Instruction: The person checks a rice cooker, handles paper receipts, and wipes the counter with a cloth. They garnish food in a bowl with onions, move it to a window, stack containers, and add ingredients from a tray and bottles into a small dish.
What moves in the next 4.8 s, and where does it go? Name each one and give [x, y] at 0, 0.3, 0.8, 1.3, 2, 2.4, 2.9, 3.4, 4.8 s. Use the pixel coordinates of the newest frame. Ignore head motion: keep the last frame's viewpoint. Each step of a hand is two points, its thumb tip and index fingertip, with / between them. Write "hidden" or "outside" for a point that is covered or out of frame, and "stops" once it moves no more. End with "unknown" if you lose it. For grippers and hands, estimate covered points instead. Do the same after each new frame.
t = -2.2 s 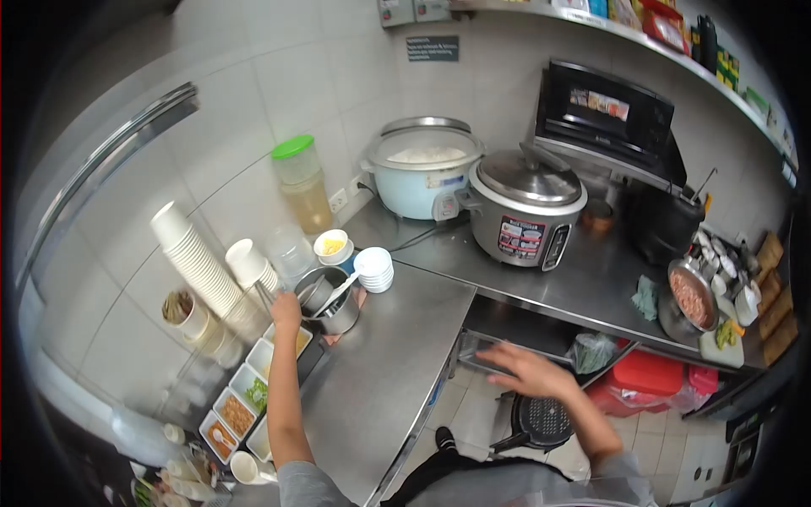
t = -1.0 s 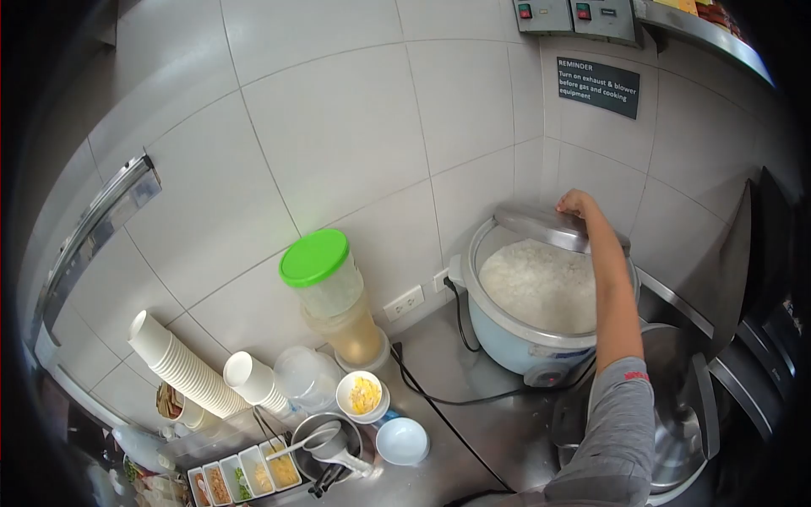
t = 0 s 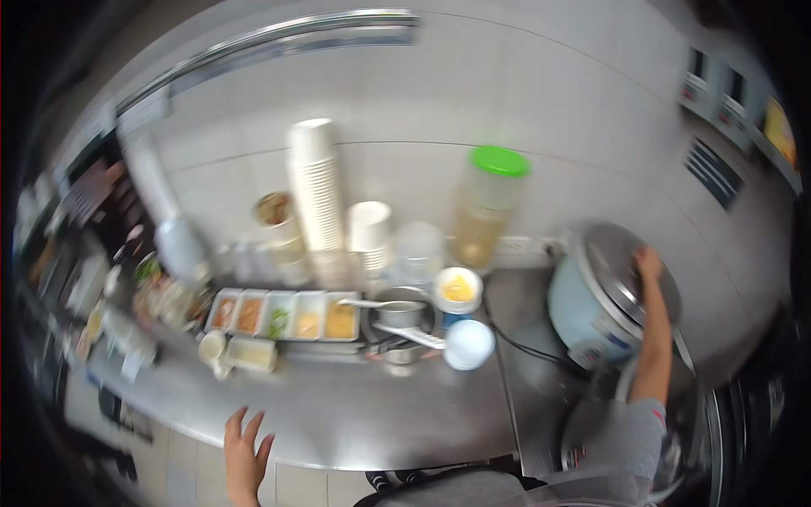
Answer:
green cleaning cloth: hidden hidden hidden [111, 341] [111, 341] [111, 341] [125, 335] [94, 334] [116, 339]
bunch of white paper receipts: hidden hidden hidden hidden hidden hidden hidden [47, 232] [49, 270]
left hand: [272, 441]/[260, 415] [265, 435]/[253, 413] [269, 439]/[259, 416] [237, 461]/[224, 436] unknown
right hand: [633, 254]/[641, 253] [636, 254]/[640, 253] [632, 248]/[637, 248] [573, 174]/[601, 149] unknown

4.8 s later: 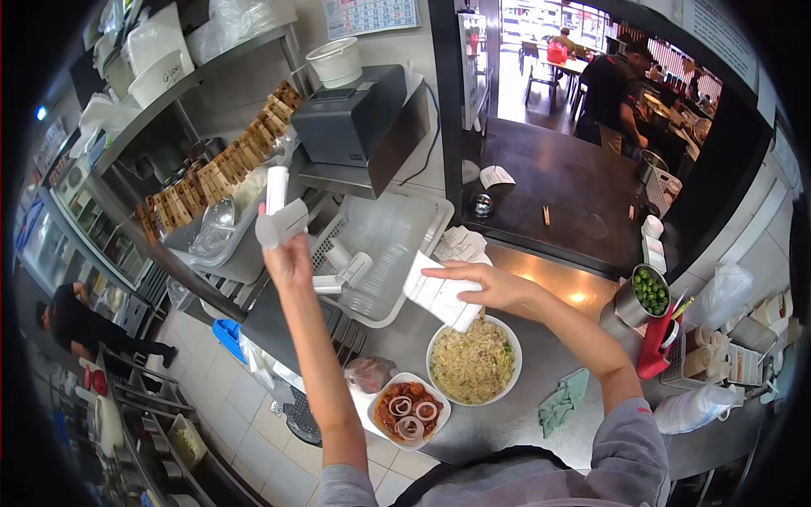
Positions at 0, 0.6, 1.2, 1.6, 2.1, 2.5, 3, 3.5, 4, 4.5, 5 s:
bunch of white paper receipts: [280, 213] [373, 264] [372, 216] [415, 182] [701, 244] [751, 285] [762, 306] [737, 356] [747, 298] [740, 322] [727, 352]
white paper receipt: [441, 292] [567, 216] [574, 195] stops
white paper receipt: hidden hidden [424, 250] [547, 259] [734, 266] hidden hidden hidden hidden hidden hidden
left hand: [270, 218]/[264, 203] [358, 275]/[351, 241] [379, 240]/[363, 215] [390, 197]/[388, 186] [703, 257]/[697, 212] [751, 300]/[752, 259] [762, 317]/[764, 286] [762, 345]/[741, 365] [708, 369]/[704, 359] [736, 314]/[734, 302] [727, 345]/[738, 327]
right hand: [467, 296]/[428, 273] [572, 219]/[574, 216] [434, 246]/[436, 208] [569, 271]/[551, 234] [752, 289]/[752, 273] unknown

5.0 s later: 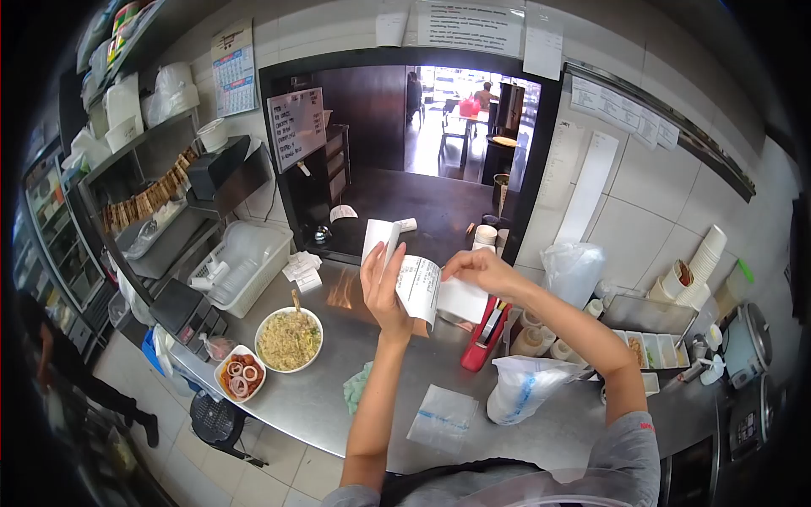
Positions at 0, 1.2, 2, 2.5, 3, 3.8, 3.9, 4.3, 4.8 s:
bunch of white paper receipts: [408, 276] [316, 279] [298, 277] [400, 304] [507, 289] [460, 306] [462, 304] [456, 307] [412, 318]
white paper receipt: [463, 299] [409, 226] [427, 194] stops
white paper receipt: hidden hidden hidden [395, 277] [632, 139] [681, 159] [685, 149] [678, 147] [679, 145]
left hand: [411, 271]/[403, 247] [311, 289]/[307, 279] [292, 283]/[290, 273] [387, 293]/[398, 296] [500, 282]/[499, 267] [445, 290]/[449, 288] [449, 290]/[451, 286] [443, 295]/[443, 288] [404, 320]/[396, 301]
right hand: [453, 277]/[444, 276] [400, 232]/[398, 230] [412, 236]/[414, 226] [407, 283]/[403, 272] [648, 154]/[644, 141] [692, 161]/[689, 154] [697, 154]/[694, 146] [687, 148]/[686, 139] [663, 144]/[677, 131]

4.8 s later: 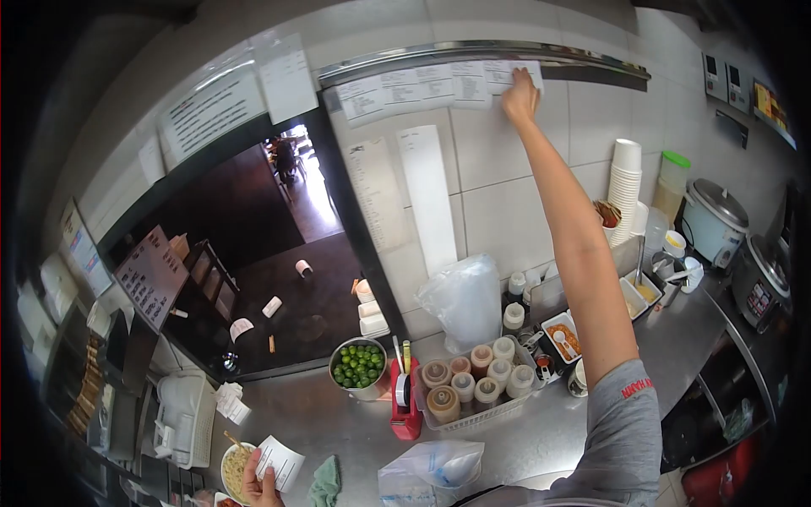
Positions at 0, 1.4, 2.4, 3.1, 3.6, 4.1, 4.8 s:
bunch of white paper receipts: [279, 463] [176, 489] [176, 448] [168, 450] [166, 448] stops
white paper receipt: hidden [144, 442] hidden [162, 442] [163, 445] [157, 436] [147, 423]
left hand: [269, 470]/[258, 452] [177, 494]/[175, 483] [191, 463]/[189, 459] [175, 450]/[172, 441] [167, 446]/[170, 440] [167, 442]/[176, 436] [161, 440]/[167, 439]
right hand: [505, 89]/[515, 63] [152, 439]/[142, 429] [182, 467]/[181, 458] [166, 431]/[165, 430] [172, 444]/[167, 434] [175, 457]/[162, 462] [161, 428]/[157, 423]

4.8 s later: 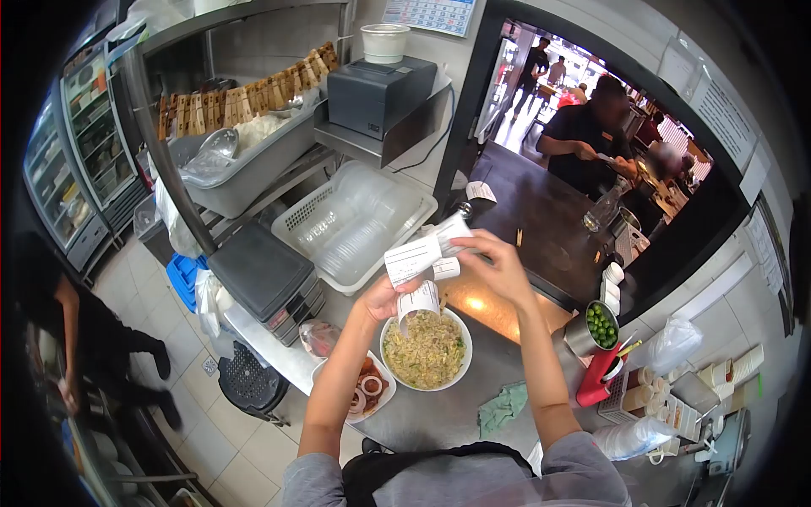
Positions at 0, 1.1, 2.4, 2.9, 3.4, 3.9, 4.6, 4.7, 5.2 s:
bunch of white paper receipts: [414, 269] [430, 260] [200, 472] hidden hidden hidden hidden hidden hidden
white paper receipt: [451, 233] [542, 242] hidden hidden hidden hidden hidden hidden hidden
left hand: [412, 260]/[428, 266] [410, 257]/[420, 264] [203, 477]/[210, 470] unknown
right hand: [463, 257]/[457, 244] [545, 251]/[547, 245] [183, 455]/[180, 451] unknown

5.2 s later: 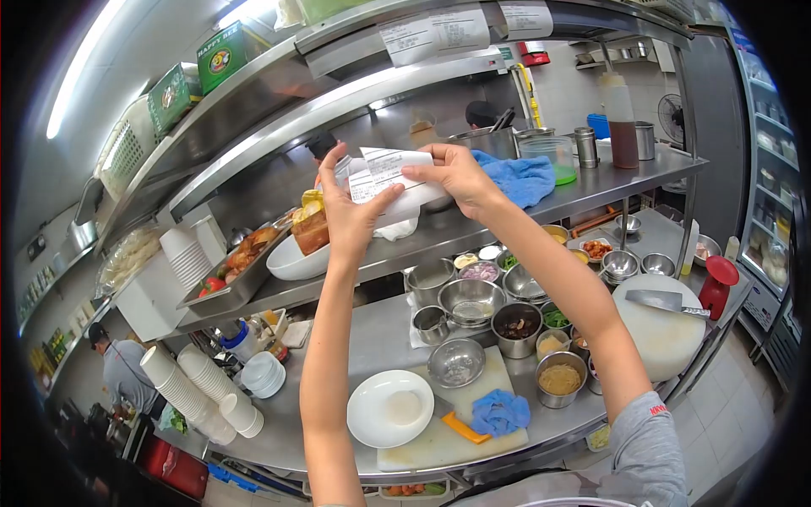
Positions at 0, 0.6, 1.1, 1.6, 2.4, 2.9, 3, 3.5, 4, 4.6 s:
bunch of white paper receipts: [390, 181] [400, 177] [362, 256] [304, 498] outside hidden hidden hidden [124, 466] [101, 425]
left hand: [395, 183]/[346, 143] [362, 185]/[370, 163] [358, 277]/[331, 237] outside/[279, 497] outside unknown
right hand: [406, 168]/[409, 166] [420, 163]/[416, 141] [401, 251]/[364, 222] [315, 501]/[294, 483] outside unknown

